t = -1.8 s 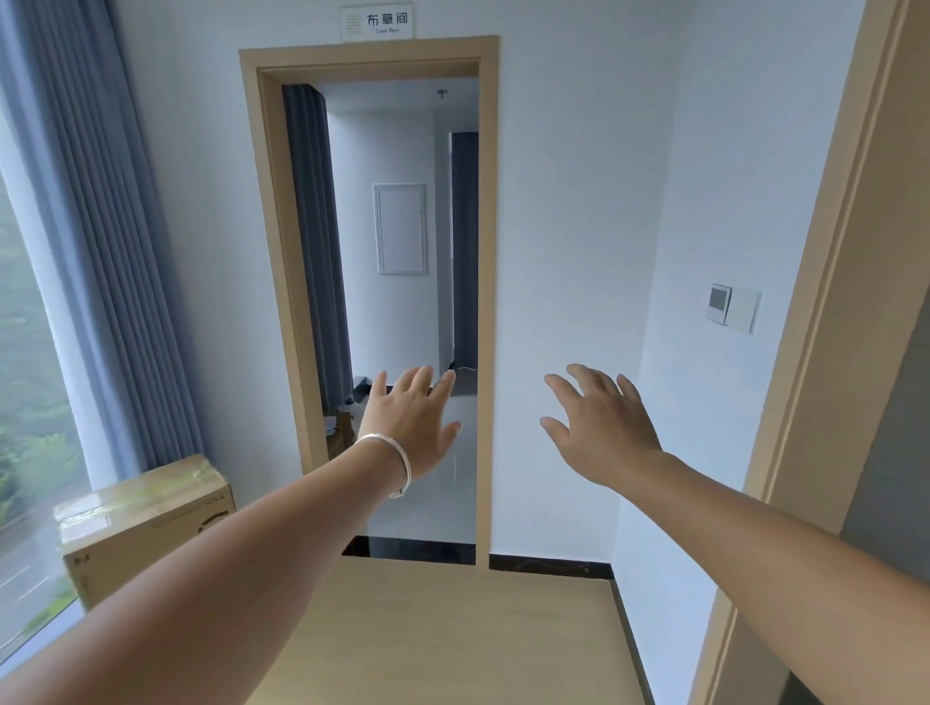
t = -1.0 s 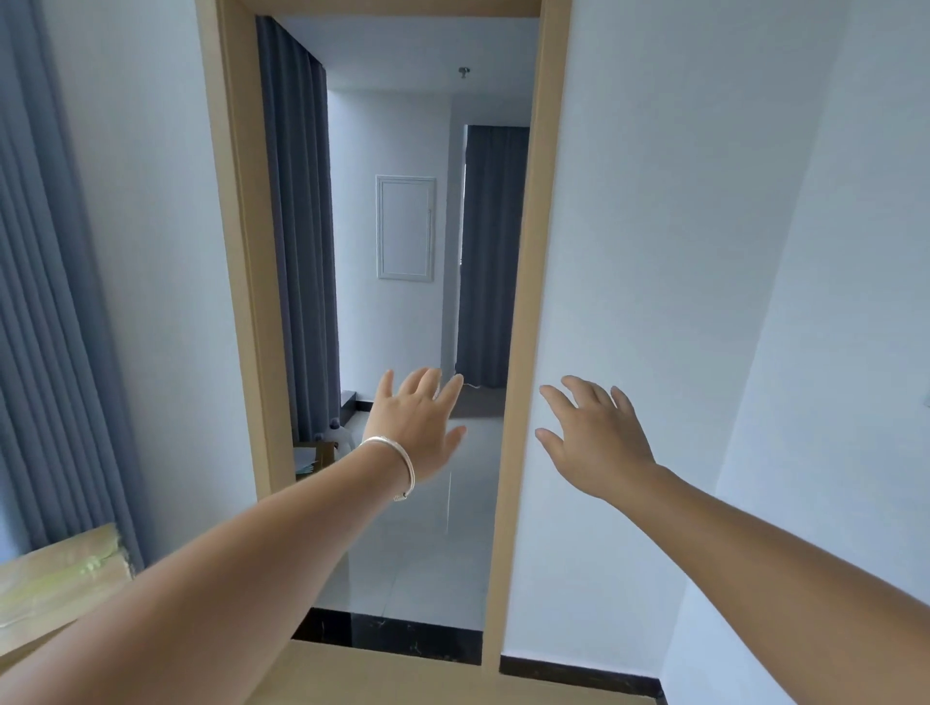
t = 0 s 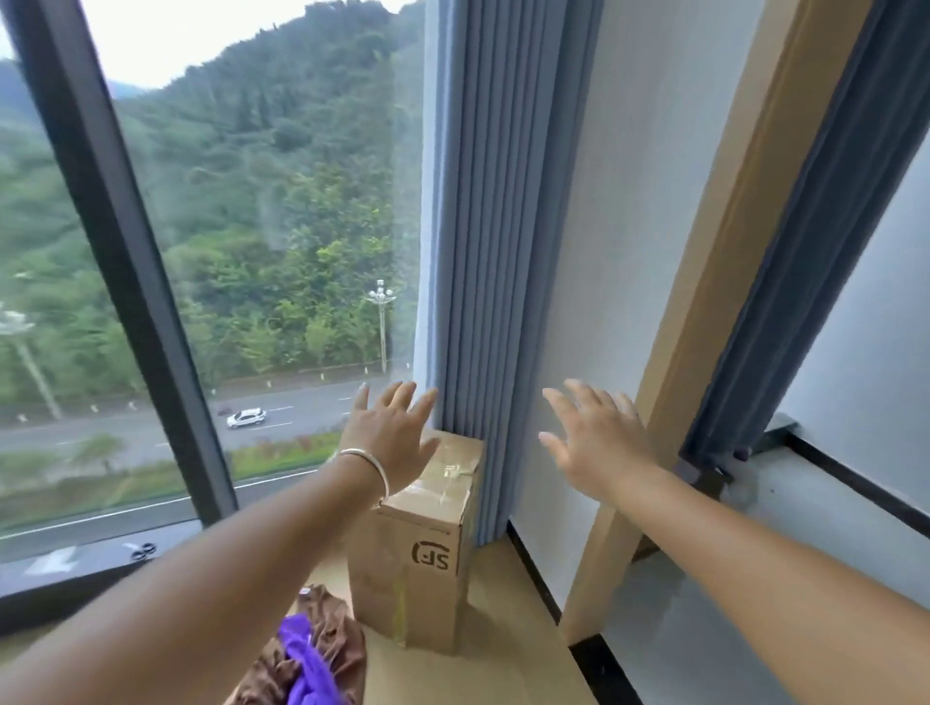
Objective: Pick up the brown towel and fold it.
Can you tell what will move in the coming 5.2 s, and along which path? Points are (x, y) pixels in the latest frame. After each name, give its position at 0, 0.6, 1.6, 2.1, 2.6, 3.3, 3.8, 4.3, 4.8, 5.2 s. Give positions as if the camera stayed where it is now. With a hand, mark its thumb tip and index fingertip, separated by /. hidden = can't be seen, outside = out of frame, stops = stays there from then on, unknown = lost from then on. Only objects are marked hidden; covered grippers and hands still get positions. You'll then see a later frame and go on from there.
brown towel: (273, 672) (273, 672) (273, 672) outside outside outside outside outside outside outside
left hand: (439, 430)/(433, 379) (208, 528)/(191, 498) outside outside outside outside outside outside outside outside
right hand: (543, 427)/(547, 384) (289, 499)/(284, 471) outside outside outside outside outside outside outside outside

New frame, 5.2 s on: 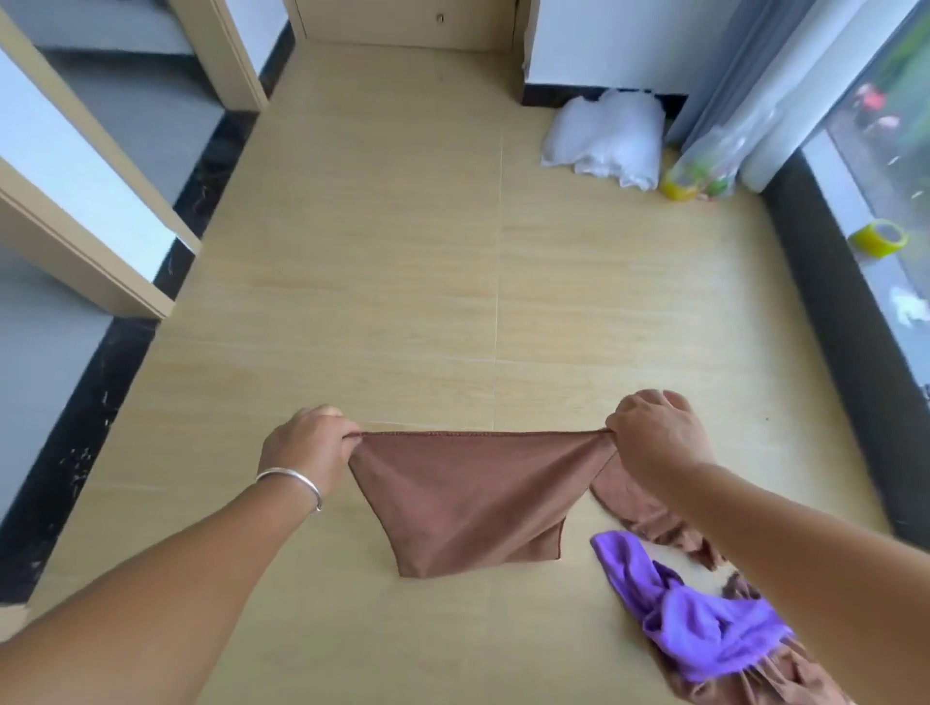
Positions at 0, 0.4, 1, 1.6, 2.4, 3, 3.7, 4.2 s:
brown towel: (477, 494) (497, 289) (480, 418) (476, 560) (477, 507) (475, 501) (475, 472) (474, 471)
left hand: (356, 431)/(359, 436) (317, 196)/(325, 207) (344, 455)/(347, 455) (367, 688)/(370, 686) (414, 422)/(413, 424) (445, 519)/(441, 487) (429, 537)/(435, 508) (420, 525)/(425, 509)
right hand: (634, 434)/(614, 438) (694, 194)/(678, 220) (607, 447)/(602, 451) (584, 682)/(582, 678) (550, 425)/(556, 429) (500, 514)/(503, 483) (509, 535)/(507, 503) (521, 535)/(517, 507)

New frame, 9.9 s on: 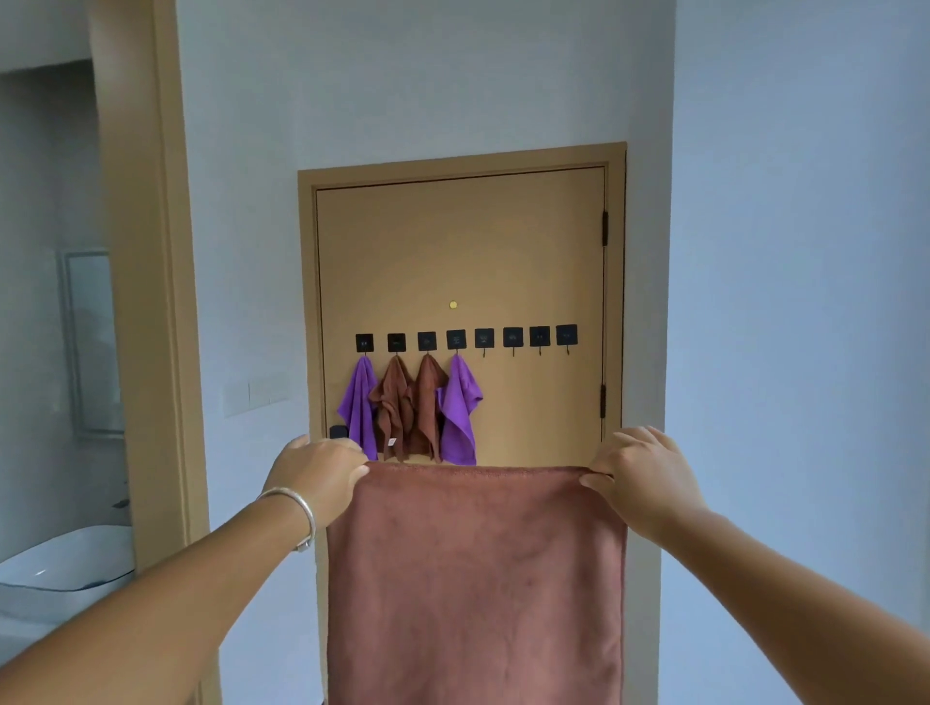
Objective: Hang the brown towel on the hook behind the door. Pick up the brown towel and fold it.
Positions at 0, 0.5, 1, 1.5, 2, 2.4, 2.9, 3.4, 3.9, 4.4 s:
brown towel: (477, 589) (452, 489) (449, 419) (469, 387) (478, 380) (478, 376) (474, 393) (484, 375) stops
left hand: (359, 454)/(361, 470) (386, 417)/(381, 427) (409, 376)/(409, 377) (426, 363)/(440, 360) (441, 349)/(465, 342) (457, 351)/(466, 350) (468, 378)/(470, 379) (472, 352)/(473, 356) (543, 348)/(543, 327) (588, 365)/(596, 340)
right hand: (579, 467)/(583, 474) (530, 428)/(536, 433) (517, 377)/(520, 384) (522, 353)/(515, 354) (507, 349)/(495, 349) (506, 351)/(501, 351) (492, 385)/(489, 383) (504, 366)/(503, 369) (563, 353)/(567, 339) (614, 375)/(623, 357)

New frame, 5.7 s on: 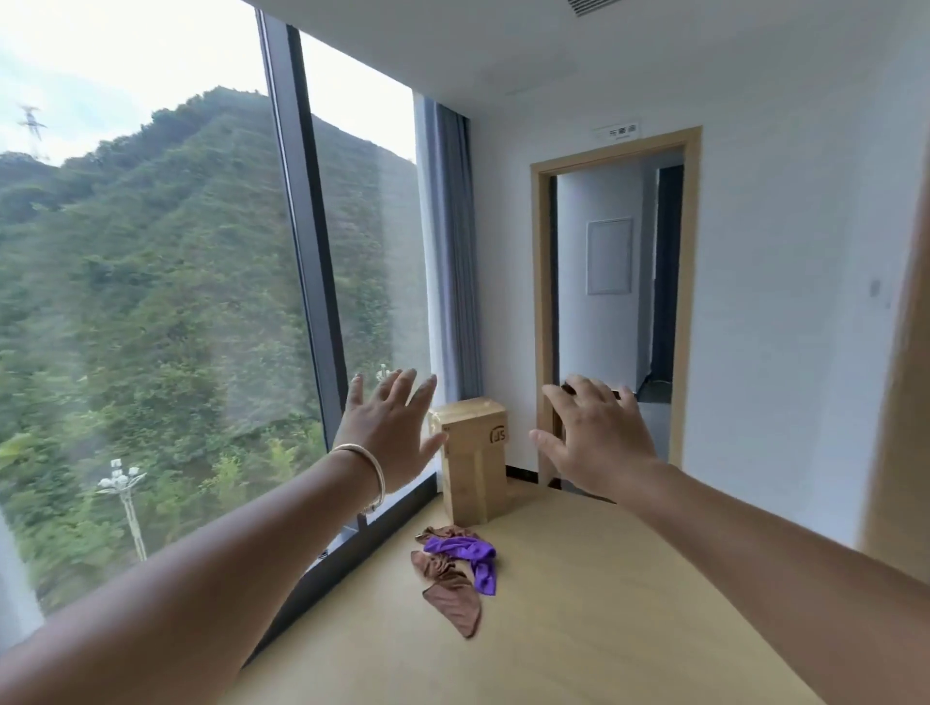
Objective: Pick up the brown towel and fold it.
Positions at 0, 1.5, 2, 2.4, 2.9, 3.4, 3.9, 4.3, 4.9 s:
left hand: (448, 427)/(433, 366) (640, 346)/(637, 320) (667, 321)/(664, 300) (683, 312)/(682, 294) (660, 299)/(658, 283) (591, 305)/(583, 294) (533, 327)/(521, 318) (489, 351)/(475, 344) (449, 429)/(435, 430)
right hand: (531, 424)/(545, 380) (668, 339)/(681, 322) (695, 320)/(704, 306) (706, 312)/(715, 300) (680, 300)/(686, 291) (603, 304)/(602, 295) (545, 320)/(538, 312) (498, 345)/(489, 340) (455, 416)/(445, 414)

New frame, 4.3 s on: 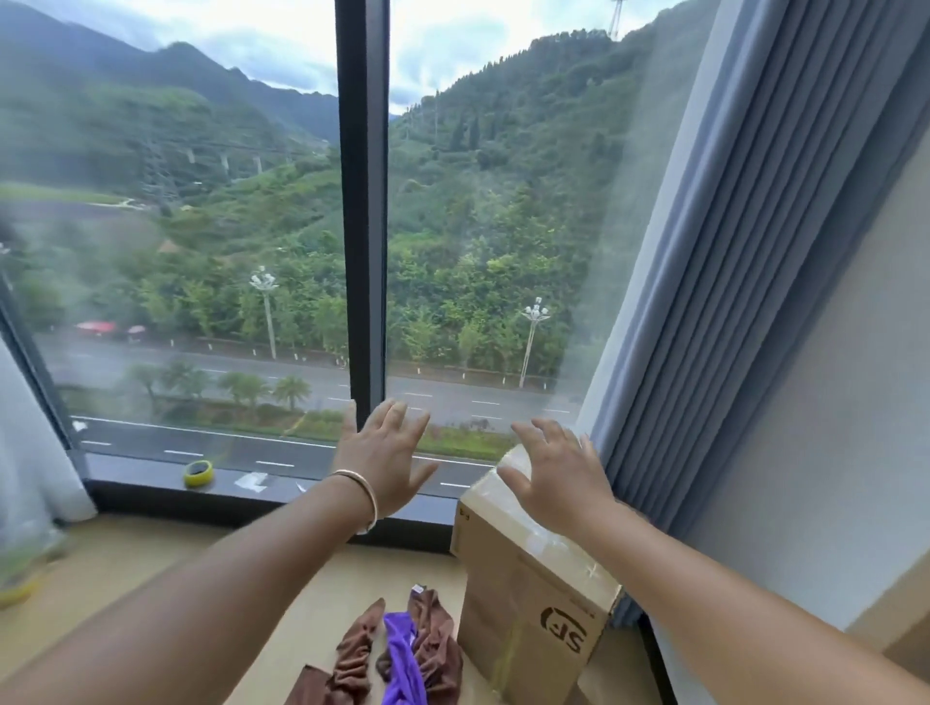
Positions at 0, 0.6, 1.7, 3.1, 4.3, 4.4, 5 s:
brown towel: (343, 666) (343, 666) (343, 666) outside outside outside outside
left hand: (439, 455)/(428, 403) (352, 529)/(340, 504) outside outside outside outside outside
right hand: (502, 462)/(513, 419) (401, 513)/(408, 489) (304, 704)/(299, 687) (109, 647)/(122, 645) outside outside outside

